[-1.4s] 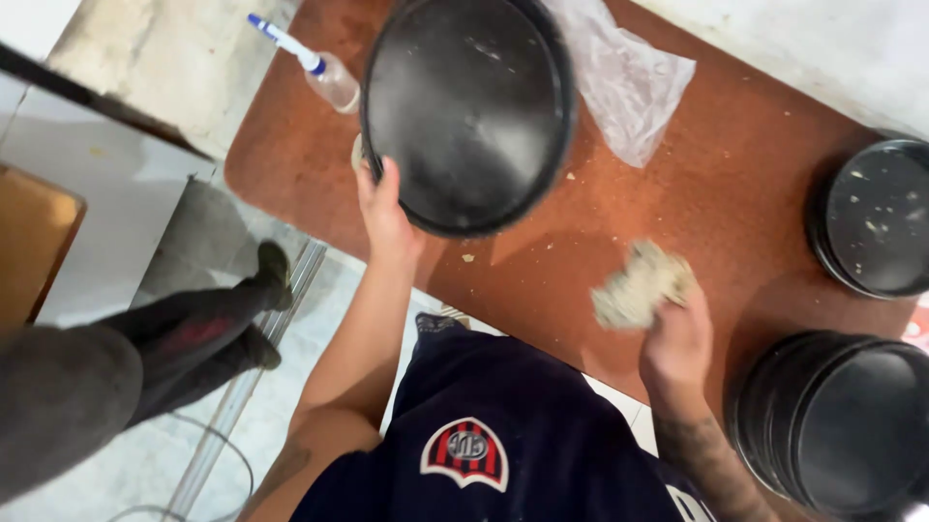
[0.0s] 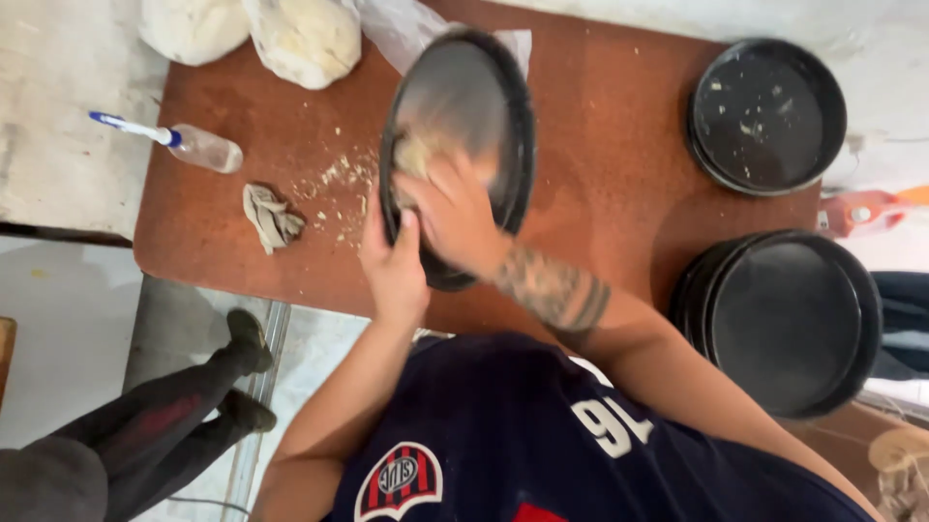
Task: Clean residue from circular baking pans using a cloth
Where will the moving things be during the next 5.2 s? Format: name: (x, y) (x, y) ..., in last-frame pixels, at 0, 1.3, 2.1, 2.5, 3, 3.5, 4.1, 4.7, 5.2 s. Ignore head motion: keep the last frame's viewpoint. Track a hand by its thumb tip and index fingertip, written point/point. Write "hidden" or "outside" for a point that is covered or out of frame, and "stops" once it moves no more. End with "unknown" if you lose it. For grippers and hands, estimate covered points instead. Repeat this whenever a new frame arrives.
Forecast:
frayed beige cloth: (421, 154) (521, 53) (452, 38) (392, 314) (540, 218) (808, 377) (927, 488) outside outside
round black baking pan: (457, 157) (520, 150) (430, 159) (414, 149) (462, 196) (697, 257) (806, 326) stops
round black baking pan: (768, 115) (768, 115) (768, 115) (768, 115) (768, 115) (768, 115) (768, 115) (759, 134) (794, 105)
left hand: (405, 212)/(370, 182) (443, 206)/(421, 164) (372, 253)/(320, 176) (363, 223)/(322, 172) (400, 258)/(362, 195) (632, 271)/(614, 216) (690, 214)/(684, 196) (703, 136)/(685, 140) (730, 106)/(726, 111)
right hand: (409, 195)/(395, 172) (516, 99)/(503, 70) (473, 50)/(475, 38) (377, 275)/(379, 272) (553, 186)/(568, 167) (871, 381)/(868, 363) outside outside outside

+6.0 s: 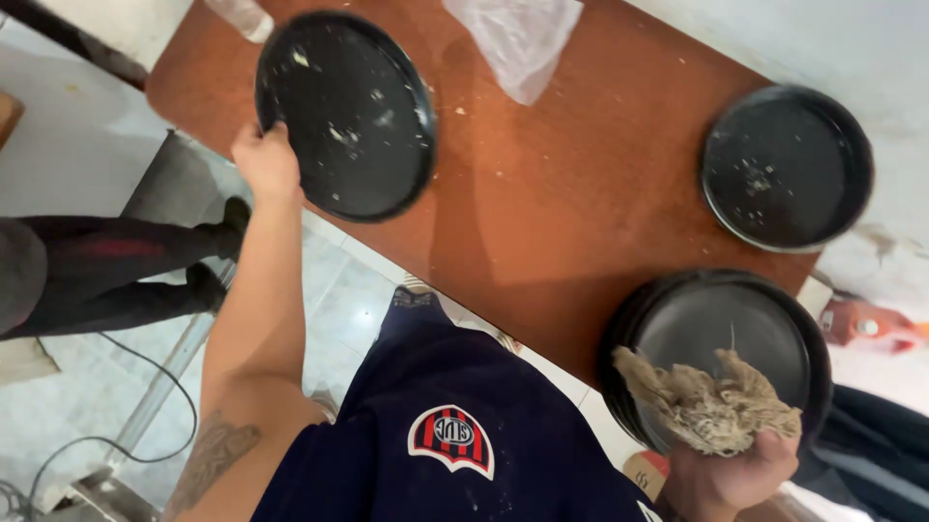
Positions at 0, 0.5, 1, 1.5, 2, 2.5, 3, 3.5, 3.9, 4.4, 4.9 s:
frayed beige cloth: (714, 403) (553, 298) (446, 149) outside (381, 34) (397, 124) (417, 15) (356, 12) outside outside outside
round black baking pan: (345, 116) (331, 37) outside (394, 31) (402, 34) outside outside outside outside outside outside
left hand: (278, 125)/(274, 141) (297, 83)/(302, 47) (232, 20)/(240, 11) (327, 53)/(327, 67) (324, 62)/(324, 67) (288, 75)/(283, 81) (212, 53)/(217, 65) (264, 37)/(269, 45) (248, 19)/(262, 29) outside outside
right hand: (766, 430)/(741, 372) (573, 318)/(589, 298) (442, 158)/(469, 146) (460, 31)/(469, 26) (321, 75)/(329, 68) (396, 135)/(403, 120) (432, 39)/(425, 28) (372, 10)/outside (260, 29)/(265, 18) outside (326, 18)/(325, 23)

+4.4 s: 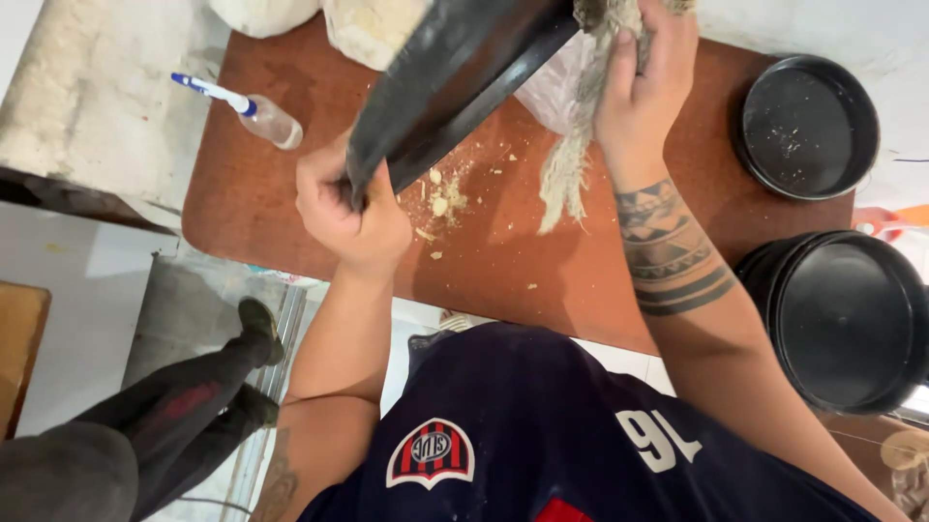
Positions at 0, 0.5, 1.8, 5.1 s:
frayed beige cloth: (595, 58) (480, 104) (661, 251) (787, 282)
round black baking pan: (464, 73) (482, 33) (604, 132) (877, 307)
round black baking pan: (809, 126) (809, 126) (809, 126) (440, 111)
left hand: (375, 153)/(356, 150) (360, 118)/(352, 130) (492, 147)/(479, 132) (399, 152)/(409, 135)
right hand: (634, 29)/(637, 1) (484, 122)/(475, 127) (694, 244)/(700, 228) (854, 255)/(842, 255)

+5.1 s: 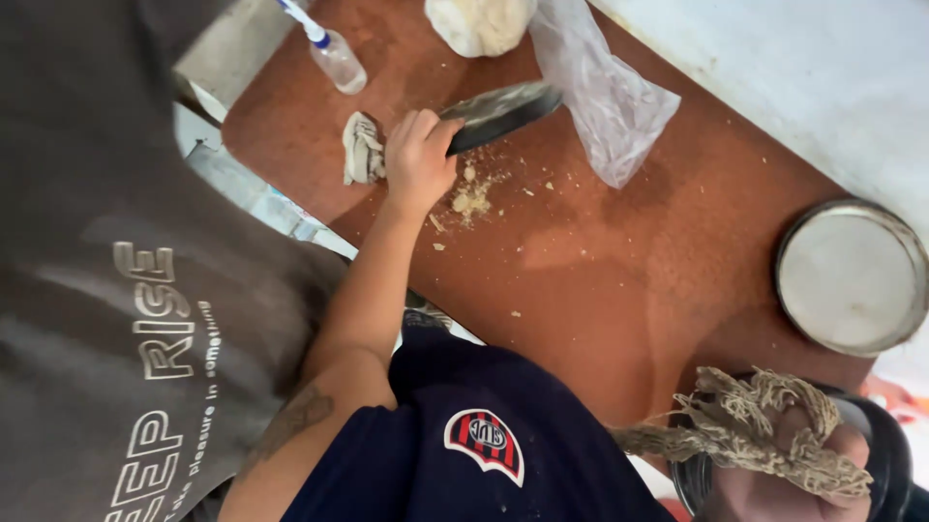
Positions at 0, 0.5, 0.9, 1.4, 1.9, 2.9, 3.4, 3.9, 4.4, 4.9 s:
frayed beige cloth: (755, 423) (731, 393) (658, 252) (594, 265) (677, 210) (692, 152) (641, 193) (577, 267) (566, 308) (552, 288)
round black baking pan: (491, 116) (499, 109) (651, 212) (691, 271) (682, 262) (660, 224) (698, 253) (644, 201) (669, 213) (620, 206)
left hand: (440, 140)/(455, 128) (423, 114)/(414, 109) (530, 203)/(525, 207) (589, 250)/(582, 263) (582, 287)/(572, 270) (555, 301)/(537, 263) (575, 265)/(560, 265) (521, 226)/(508, 228) (557, 234)/(549, 234) (504, 229)/(495, 229)
right hand: (833, 427)/(821, 421) (768, 398)/(759, 384) (631, 282)/(663, 226) (586, 285)/(577, 272) (677, 209)/(686, 200) (670, 183)/(694, 164) (663, 198)/(656, 163) (581, 282)/(586, 268) (576, 274)/(567, 262) (568, 301)/(580, 303)

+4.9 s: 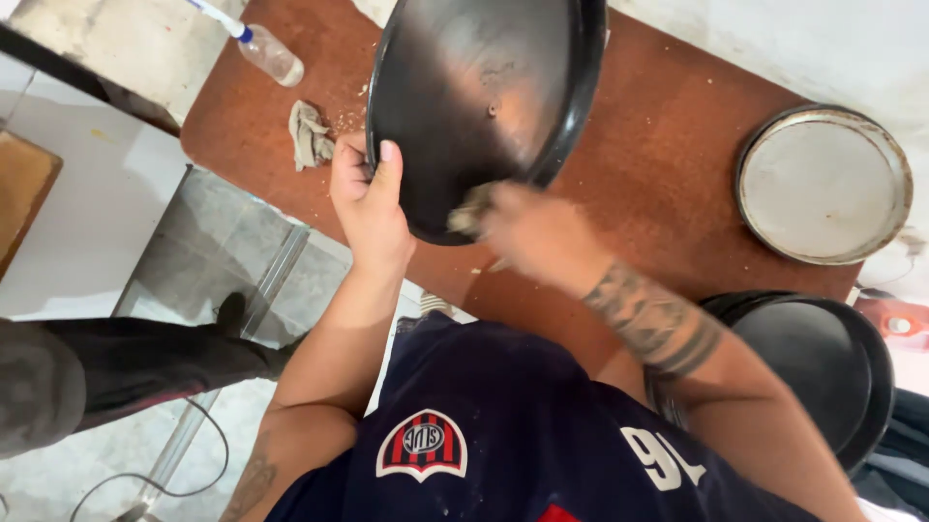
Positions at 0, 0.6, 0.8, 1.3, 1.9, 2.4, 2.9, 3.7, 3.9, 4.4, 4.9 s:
frayed beige cloth: (473, 212) (457, 35) (515, 98) (586, 303) outside outside outside outside outside (820, 280) (398, 170)
round black baking pan: (486, 99) (475, 113) (439, 105) (517, 138) (777, 372) (793, 404) stops
round silver baking pan: (823, 184) (823, 184) (823, 184) (823, 184) (823, 184) (823, 184) (836, 198) (828, 181) (733, 159) (508, 123) (350, 82)
left hand: (390, 145)/(387, 149) (396, 156)/(383, 156) (364, 174)/(340, 148) (430, 170)/(426, 120) (731, 327)/(732, 314) (740, 247)/(709, 251) (744, 208)/(719, 208) (747, 151)/(733, 160) (642, 126)/(635, 126) (420, 145)/(425, 142) (305, 138)/(312, 134)
right hand: (490, 222)/(504, 223) (421, 90)/(423, 54) (525, 69)/(534, 67) (600, 302)/(599, 290) outside outside outside outside outside (903, 244)/(878, 272) (421, 192)/(406, 167)

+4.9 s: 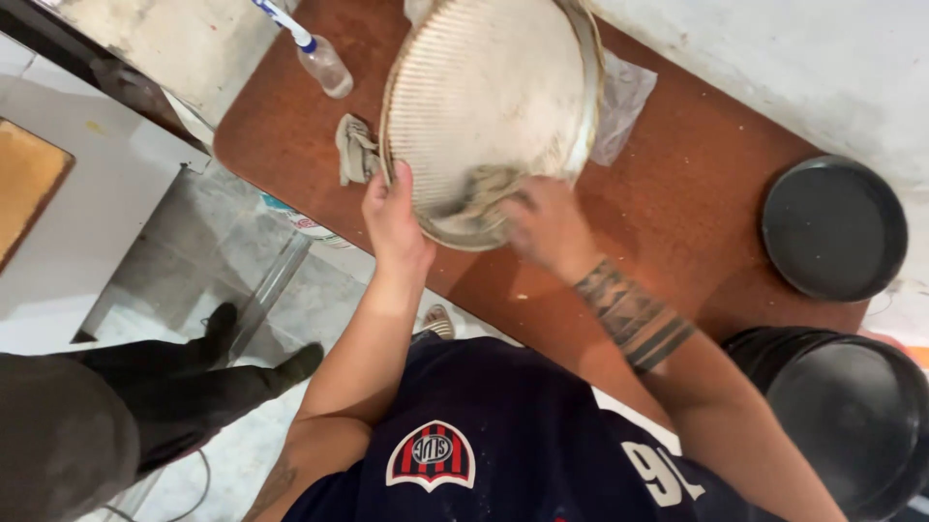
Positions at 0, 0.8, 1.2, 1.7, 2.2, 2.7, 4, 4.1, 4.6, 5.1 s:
frayed beige cloth: (491, 196) (491, 92) (435, 157) (448, 130) (464, 184) (664, 243) outside outside outside outside
round silver baking pan: (491, 113) (503, 105) (420, 63) (416, 82) (413, 75) (524, 94) (847, 435) stops
round black baking pan: (833, 229) (833, 229) (833, 229) (833, 229) (833, 229) (833, 229) (833, 229) (833, 229) (852, 224) (662, 193)
left hand: (408, 160)/(411, 156) (415, 146)/(420, 142) (329, 114)/(337, 110) (328, 137)/(331, 133) (346, 146)/(341, 138) (407, 141)/(415, 132) (731, 281)/(713, 275) (736, 266)/(718, 267) (783, 216)/(775, 216) (585, 200)/(583, 208)
right hand: (510, 218)/(503, 194) (503, 94)/(512, 62) (453, 160)/(465, 154) (390, 203)/(401, 190) (471, 166)/(480, 164) (688, 238)/(691, 224) outside outside outside outside

